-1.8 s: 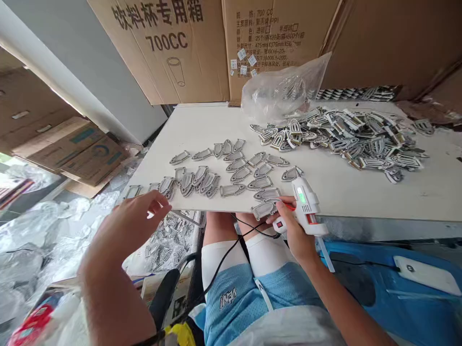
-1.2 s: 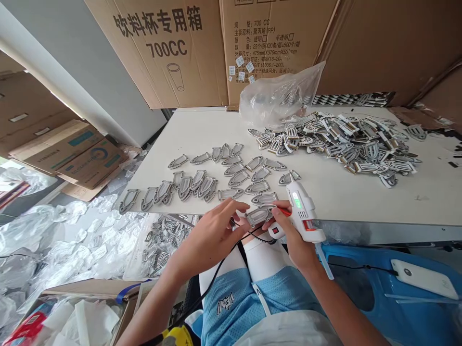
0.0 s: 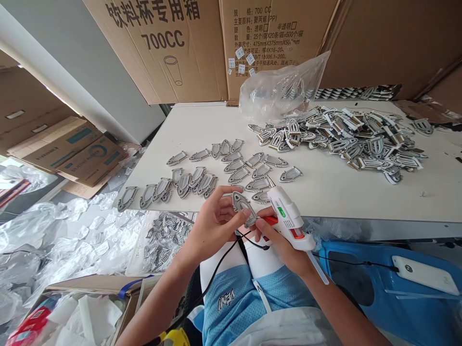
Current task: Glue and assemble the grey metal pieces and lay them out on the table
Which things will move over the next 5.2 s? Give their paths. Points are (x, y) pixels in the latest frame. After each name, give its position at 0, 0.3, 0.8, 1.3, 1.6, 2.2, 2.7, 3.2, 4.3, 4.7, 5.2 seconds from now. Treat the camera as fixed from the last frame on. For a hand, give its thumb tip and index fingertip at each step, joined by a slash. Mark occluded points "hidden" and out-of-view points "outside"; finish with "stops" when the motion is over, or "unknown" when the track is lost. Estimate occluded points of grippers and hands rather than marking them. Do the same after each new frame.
left hand: (252, 209)/(244, 194) (252, 209)/(244, 196) (248, 207)/(243, 196) (247, 211)/(245, 193) (247, 209)/(244, 194) (248, 214)/(245, 193) (246, 213)/(245, 190) (235, 203)/(238, 193) (236, 210)/(241, 212) (235, 211)/(239, 216) (224, 208)/(233, 200)

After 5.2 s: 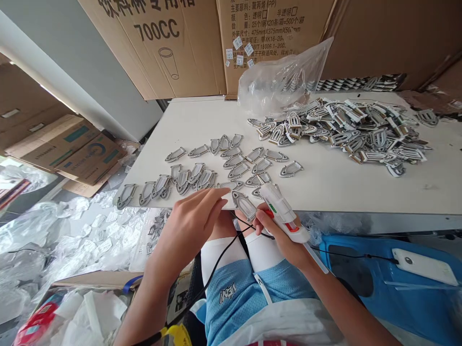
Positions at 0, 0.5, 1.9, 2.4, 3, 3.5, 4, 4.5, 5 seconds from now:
white hot glue gun: (281, 211) (281, 212) (280, 215) (271, 222) (272, 223) (275, 223) (276, 225) (272, 222) (272, 219)
grey metal piece: (244, 205) (244, 205) (234, 215) (230, 208) (232, 211) (232, 213) (231, 214) (230, 209) (227, 203)
left hand: (224, 204)/(232, 196) (214, 195)/(219, 196) (235, 213)/(234, 204) (232, 200)/(230, 191) (234, 204)/(231, 193) (234, 204)/(234, 194) (235, 206)/(234, 193) (232, 204)/(231, 193) (228, 205)/(233, 196)
right hand: (259, 213)/(256, 220) (258, 213)/(254, 219) (257, 214)/(252, 223) (250, 226)/(247, 228) (251, 224)/(263, 240) (253, 227)/(257, 238) (254, 227)/(266, 243) (252, 222)/(251, 230) (254, 221)/(255, 223)

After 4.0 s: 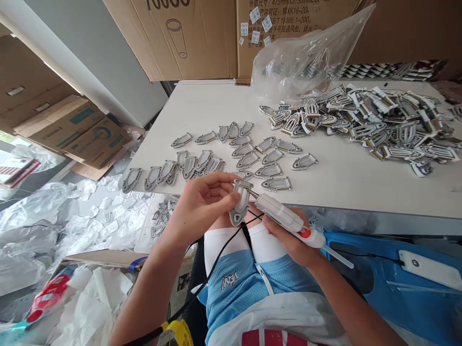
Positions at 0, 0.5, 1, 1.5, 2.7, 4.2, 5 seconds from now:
white hot glue gun: (285, 217) (281, 214) (281, 211) (279, 213) (305, 207) (303, 203) (302, 204)
grey metal piece: (240, 203) (238, 199) (235, 192) (237, 189) (195, 162) hidden hidden
left hand: (244, 195)/(243, 182) (240, 194)/(240, 182) (236, 194)/(242, 185) (236, 193)/(242, 183) (193, 163)/(190, 153) (131, 167)/(122, 164) (169, 178)/(154, 164)
right hand: (262, 218)/(273, 235) (260, 212)/(257, 221) (262, 212)/(262, 215) (261, 214)/(259, 211) (279, 200)/(275, 206) (281, 197)/(273, 199) (278, 199)/(272, 199)

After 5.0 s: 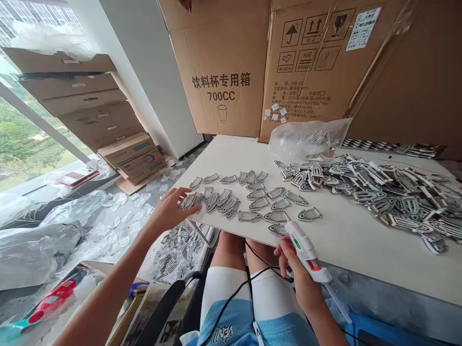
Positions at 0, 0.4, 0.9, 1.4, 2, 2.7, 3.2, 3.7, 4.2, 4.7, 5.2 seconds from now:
small bunch of grey metal pieces: (190, 201) (194, 203) (190, 205) (150, 212) hidden hidden hidden hidden hidden hidden hidden
bunch of grey metal pieces: (222, 202) (222, 202) (222, 202) (222, 202) (222, 202) (225, 206) (206, 211) (149, 214) hidden hidden hidden
left hand: (201, 205)/(192, 193) (199, 209)/(195, 201) (195, 208)/(193, 203) (149, 216)/(148, 217) (162, 198)/(157, 195) (239, 215)/(230, 195) (218, 218)/(210, 200) (157, 216)/(152, 216) (222, 222)/(224, 208) (263, 206)/(258, 200) (264, 194)/(262, 190)

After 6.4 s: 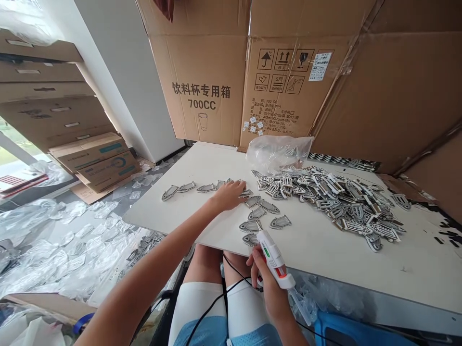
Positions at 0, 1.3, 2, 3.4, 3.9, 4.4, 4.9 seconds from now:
white hot glue gun: (273, 259) (273, 261) (274, 264) hidden hidden (286, 251) (290, 263)
large handful of grey metal pieces: (238, 189) (233, 181) (225, 183) (115, 286) hidden hidden hidden
left hand: (246, 199)/(245, 192) (235, 188)/(236, 183) (225, 192)/(228, 182) (121, 267)/(121, 268) unknown

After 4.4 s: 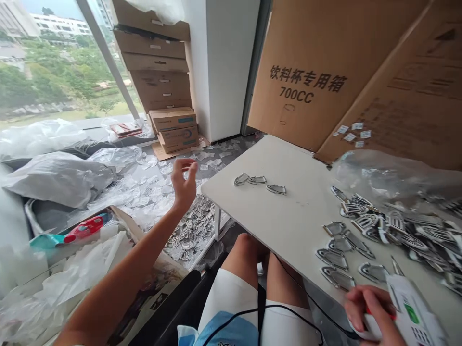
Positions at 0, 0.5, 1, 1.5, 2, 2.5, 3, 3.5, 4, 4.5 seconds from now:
white hot glue gun: (410, 315) (421, 338) (422, 332) (434, 336) (442, 338) (454, 342) outside outside outside outside
handful of grey metal pieces: (267, 185) (274, 184) (260, 174) (327, 205) (334, 216) (325, 208) (363, 236) (386, 261) (343, 227) (338, 246)
left hand: (194, 163)/(195, 162) (285, 192)/(291, 181) (264, 180)/(270, 173) (337, 211)/(338, 209) (343, 225)/(341, 215) (333, 216)/(337, 212) (365, 242)/(382, 240) (395, 271)/(400, 264) (347, 239)/(350, 225) (344, 263)/(353, 254)
right hand: (364, 290)/(357, 297) (371, 294)/(352, 298) (377, 293)/(357, 297) (386, 295)/(371, 296) (390, 295)/(376, 300) (402, 298)/(391, 302) (422, 303)/(408, 313) (449, 322)/(427, 328) (439, 315)/(424, 323) (437, 311)/(425, 323)

